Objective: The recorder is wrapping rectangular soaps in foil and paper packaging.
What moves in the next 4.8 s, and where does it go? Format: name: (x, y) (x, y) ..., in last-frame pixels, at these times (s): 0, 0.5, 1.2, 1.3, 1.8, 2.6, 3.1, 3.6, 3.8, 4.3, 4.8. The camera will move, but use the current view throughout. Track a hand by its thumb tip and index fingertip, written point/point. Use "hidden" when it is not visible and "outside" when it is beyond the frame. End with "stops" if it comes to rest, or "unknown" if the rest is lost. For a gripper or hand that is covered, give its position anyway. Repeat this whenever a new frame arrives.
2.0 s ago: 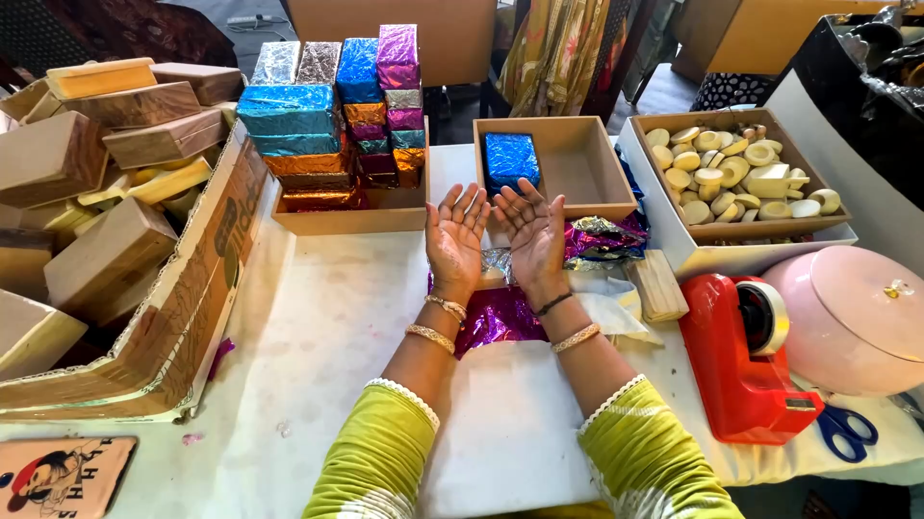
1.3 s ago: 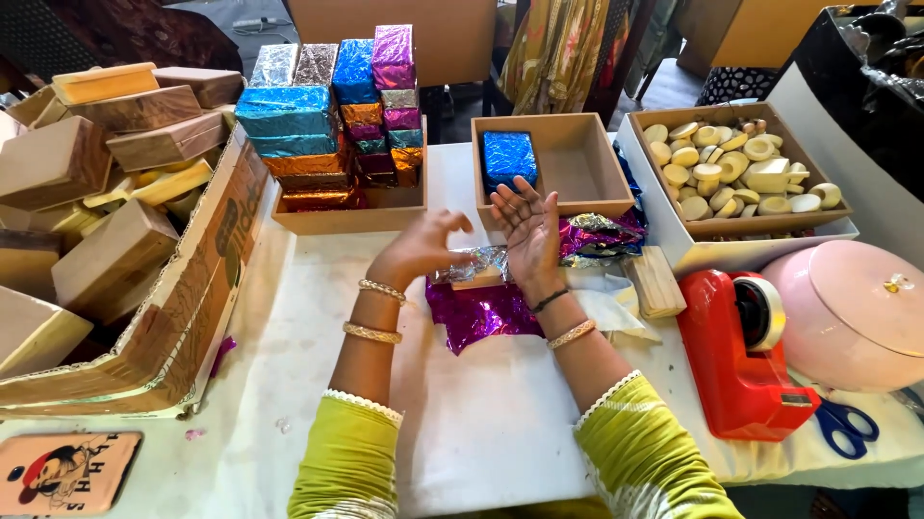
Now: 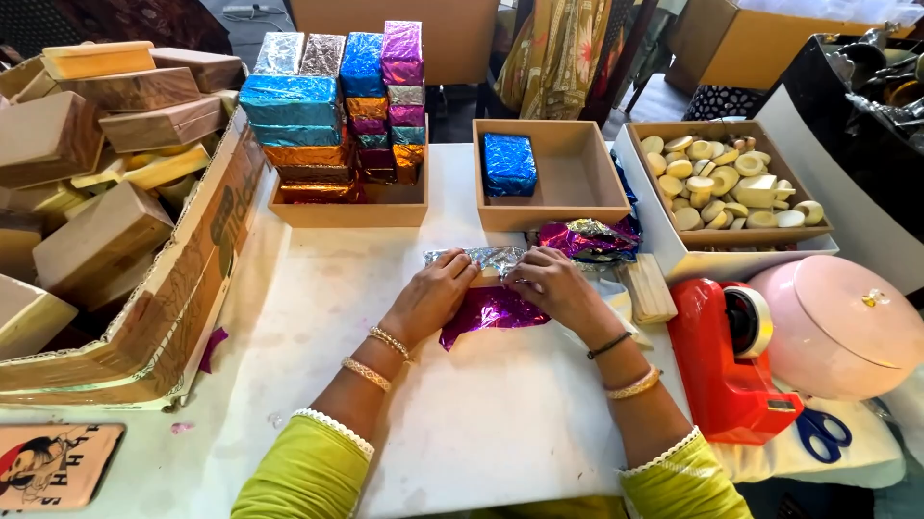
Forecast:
silver and magenta foil wrapper: (485, 293) (485, 296) (478, 279) (478, 277) (486, 262) (480, 255) (490, 254) (493, 252) (491, 252) (486, 254) (485, 258)
left hand: (463, 286)/(477, 264) (464, 295)/(469, 274) (485, 309)/(468, 281) (484, 311)/(471, 278) (458, 272)/(455, 262) (462, 259)/(434, 220) (456, 255)/(445, 220) (448, 258)/(438, 236) (446, 253)/(438, 240) (442, 251)/(452, 244) (449, 257)/(449, 244)
right hand: (514, 289)/(513, 280) (507, 332)/(502, 280) (510, 286)/(510, 268) (510, 273)/(511, 262) (502, 254)/(512, 245) (499, 250)/(509, 241) (515, 254)/(522, 234) (523, 241)/(527, 242) (524, 247)/(520, 246) (509, 255)/(504, 237) (512, 254)/(506, 241)

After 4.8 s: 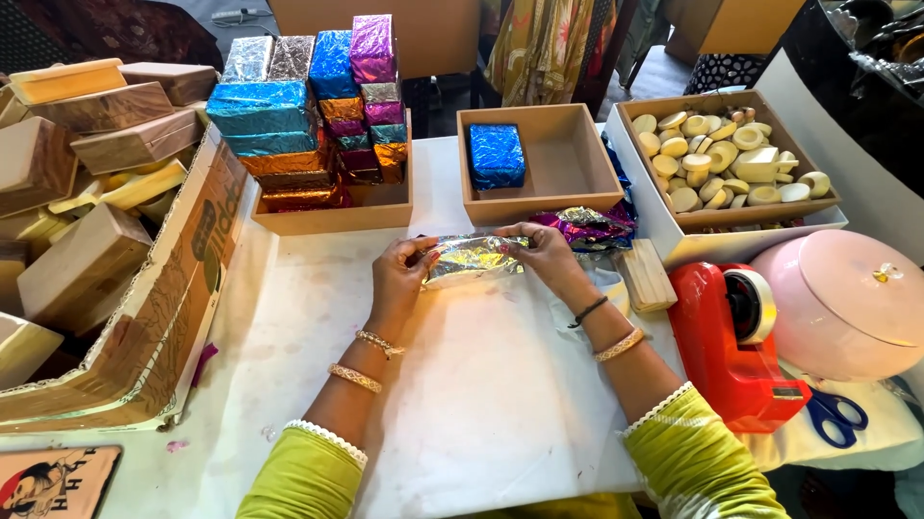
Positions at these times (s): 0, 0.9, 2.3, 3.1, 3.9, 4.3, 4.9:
left hand: (437, 256)/(436, 243) (434, 255)/(422, 266) (424, 257)/(424, 253) (470, 286)/(470, 258) (464, 297)/(465, 255) stops
right hand: (502, 249)/(495, 236) (500, 243)/(515, 249) (498, 249)/(484, 241) (490, 253)/(479, 247) (526, 234)/(519, 223) (692, 310)/(689, 294) (772, 358)/(770, 361)

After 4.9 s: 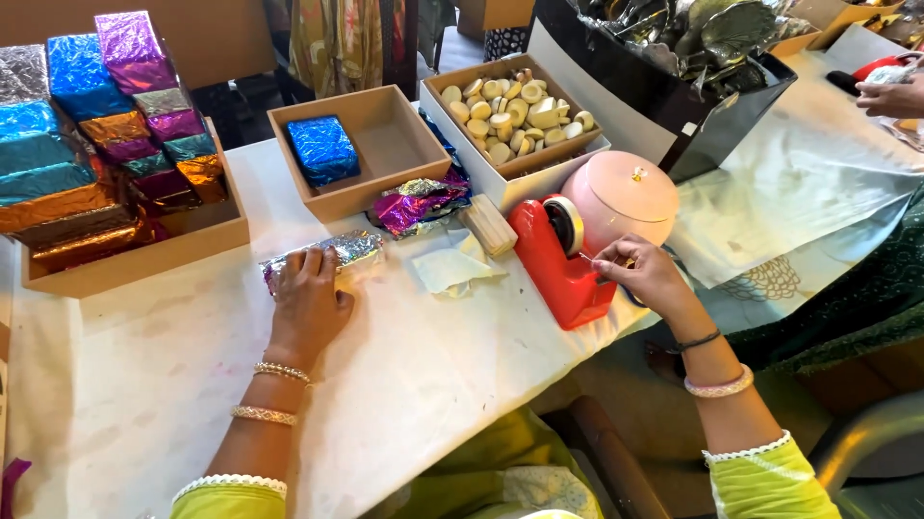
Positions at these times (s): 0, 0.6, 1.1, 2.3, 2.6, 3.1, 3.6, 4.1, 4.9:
silver and magenta foil wrapper: (326, 258) (325, 257) (326, 257) (322, 263) (325, 264) (332, 264) (330, 261) (317, 246) (316, 241)
strip of clear tape: (589, 259) (597, 262) (613, 279) hidden hidden hidden hidden hidden hidden
left hand: (340, 293)/(330, 251) (339, 293)/(330, 250) (338, 293)/(330, 251) (347, 296)/(334, 256) (348, 296)/(333, 256) (347, 296)/(333, 253) (343, 289)/(331, 248) (325, 278)/(297, 222) (324, 248)/(293, 219)
right hand: (598, 261)/(598, 266) (605, 271)/(606, 265) (610, 289)/(624, 272) (340, 243)/(345, 227) (341, 244)/(342, 229) (349, 250)/(347, 235) (345, 236)/(343, 230) (355, 282)/(377, 289) (338, 258)/(311, 213)

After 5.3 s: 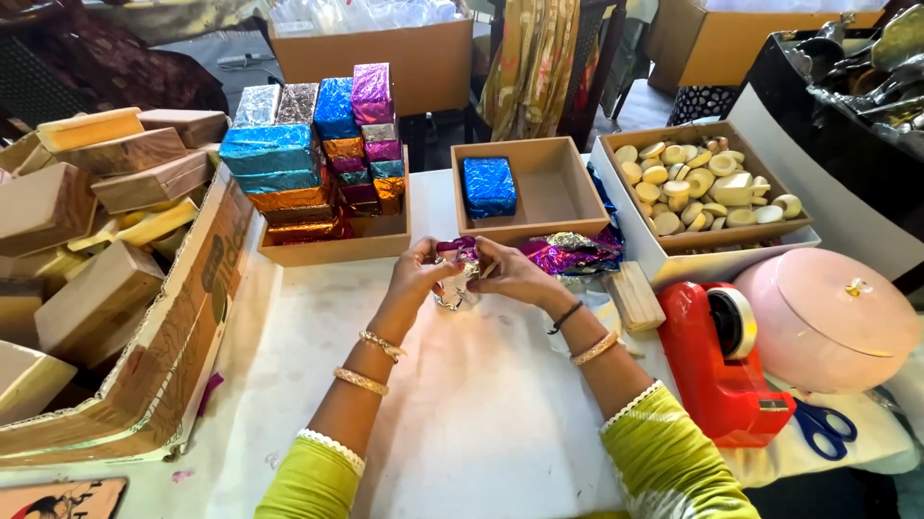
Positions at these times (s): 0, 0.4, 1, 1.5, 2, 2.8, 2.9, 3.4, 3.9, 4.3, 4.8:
left hand: (459, 262)/(453, 253) (454, 257)/(453, 256) (460, 254)/(461, 253) (462, 255)/(462, 254) (459, 255)/(457, 253) (463, 258)/(457, 256) (463, 257)/(457, 255) (459, 253)/(456, 252) (450, 258)/(438, 253) (444, 261)/(436, 265) (448, 265)/(447, 257)
right hand: (470, 290)/(459, 247) (466, 262)/(472, 247) (484, 240)/(485, 235) (483, 255)/(475, 243) (472, 257)/(485, 230) (489, 239)/(497, 229) (482, 236)/(501, 226) (465, 259)/(474, 243) (467, 262)/(460, 251) stops

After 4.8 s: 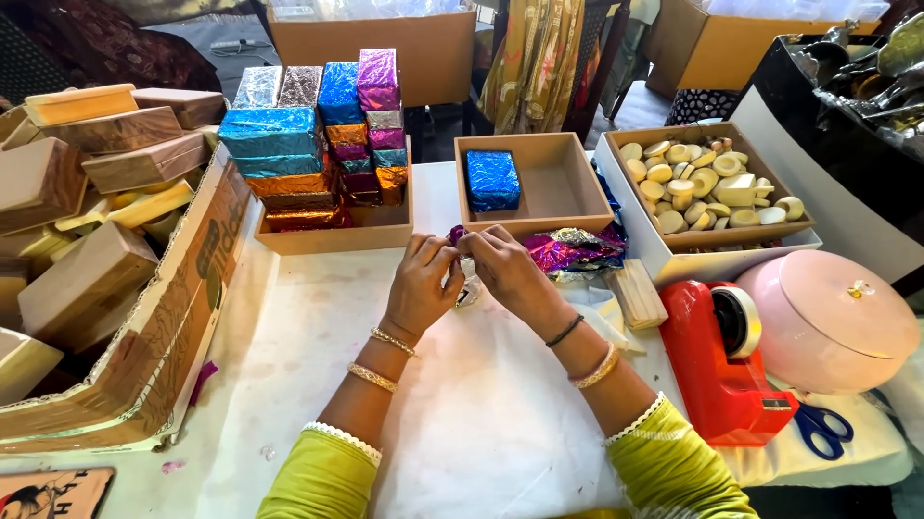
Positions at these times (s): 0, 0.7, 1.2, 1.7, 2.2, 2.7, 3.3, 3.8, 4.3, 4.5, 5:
strip of clear tape: hidden hidden hidden hidden hidden hidden hidden (762, 363) (774, 354) (774, 364) (780, 400)
left hand: (455, 260)/(454, 251) (459, 245)/(439, 220) (458, 246)/(454, 243) (466, 268)/(459, 255) (463, 269)/(460, 252) (463, 265)/(471, 249) (466, 267)/(473, 251) stops
right hand: (477, 258)/(464, 247) (476, 240)/(470, 223) (471, 247)/(472, 240) (478, 259)/(477, 248) (473, 272)/(479, 256) (488, 253)/(493, 238) (705, 351)/(715, 337) (783, 373)/(778, 370) (791, 371)/(796, 374) (788, 384)/(788, 388) (784, 412)/(785, 410)

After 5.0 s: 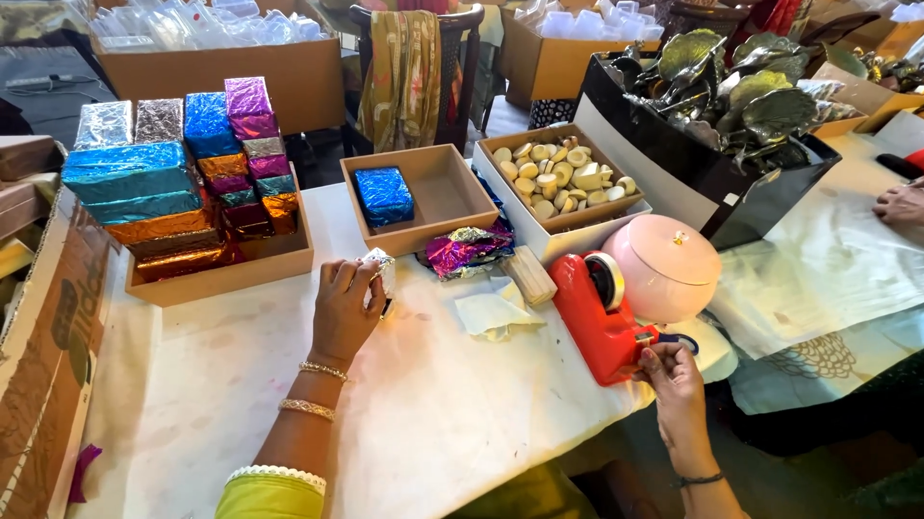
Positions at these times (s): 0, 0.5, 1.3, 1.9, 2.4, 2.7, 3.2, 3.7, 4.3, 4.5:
silver and magenta foil wrapper: (378, 277) (380, 274) (377, 275) (377, 271) (380, 275) (383, 273) (363, 256) (390, 248) (380, 271) (378, 275)
left hand: (377, 280)/(376, 264) (378, 277)/(375, 264) (377, 280)/(374, 267) (381, 279)/(375, 268) (379, 280)/(376, 253) (378, 275)/(373, 254) (340, 252)/(319, 232) (370, 281)/(358, 259) (382, 270)/(371, 258) (379, 268)/(373, 262)
right hand: (649, 352)/(650, 351) (651, 358)/(651, 357) (378, 250)/(392, 251) (378, 258)/(389, 242) (386, 262)/(393, 250) (387, 258)/(384, 246) (397, 235)/(388, 232) (392, 245)/(400, 203) (381, 264)/(380, 227) (382, 252)/(381, 229)

